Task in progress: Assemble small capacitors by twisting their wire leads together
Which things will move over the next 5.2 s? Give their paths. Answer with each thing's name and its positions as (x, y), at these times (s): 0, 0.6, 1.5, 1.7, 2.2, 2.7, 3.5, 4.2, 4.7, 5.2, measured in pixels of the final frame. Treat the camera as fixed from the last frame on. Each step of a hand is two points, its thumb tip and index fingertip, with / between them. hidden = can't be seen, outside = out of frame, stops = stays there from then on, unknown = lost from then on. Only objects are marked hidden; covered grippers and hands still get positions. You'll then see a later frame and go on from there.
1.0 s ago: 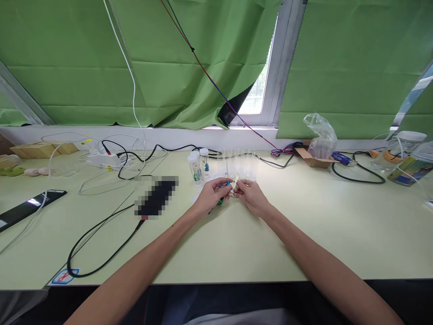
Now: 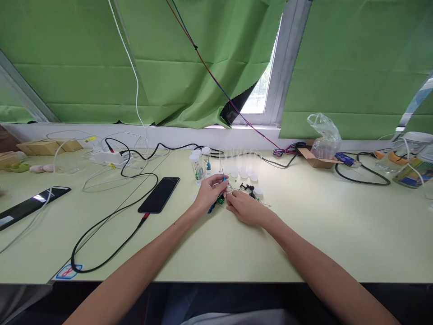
small blue capacitor with wire lead: (223, 179) (225, 180) (232, 184) (233, 184) (233, 185) (233, 187) (235, 187) (234, 190) (233, 188) (231, 186)
left hand: (231, 180)/(229, 179) (232, 181)/(230, 179) (238, 187)/(236, 185) (239, 187)/(236, 185) (239, 188)/(235, 187) (239, 190)/(233, 191) (237, 187)/(237, 189) (235, 186)/(237, 189) (235, 186)/(236, 189) (233, 182)/(233, 185)
right hand: (229, 205)/(229, 207) (230, 205)/(227, 204) (235, 178)/(240, 187) (235, 178)/(239, 187) (234, 179)/(239, 188) (235, 182)/(240, 191) (236, 182)/(239, 190) (235, 180)/(239, 190) (236, 179)/(240, 189) (244, 176)/(244, 183)

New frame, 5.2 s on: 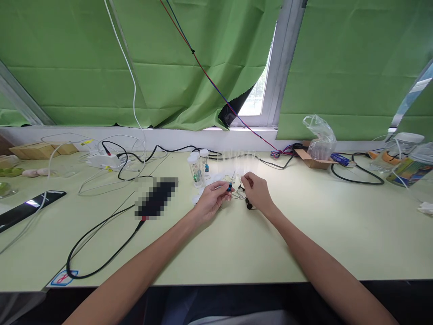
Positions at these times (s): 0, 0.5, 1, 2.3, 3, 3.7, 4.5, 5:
right hand: (242, 178)/(242, 185) (236, 196)/(231, 193) (237, 194)/(236, 194) (240, 192)/(239, 193) (242, 182)/(237, 174) (241, 178)/(239, 176) stops

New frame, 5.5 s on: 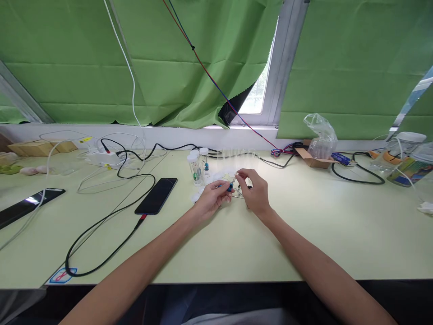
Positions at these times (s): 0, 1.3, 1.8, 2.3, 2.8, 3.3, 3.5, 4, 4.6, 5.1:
small blue capacitor with wire lead: (230, 189) (228, 181) (225, 180) stops
left hand: (231, 183)/(232, 188) (232, 184)/(229, 183) (231, 183)/(227, 182) (230, 184)/(227, 178) stops

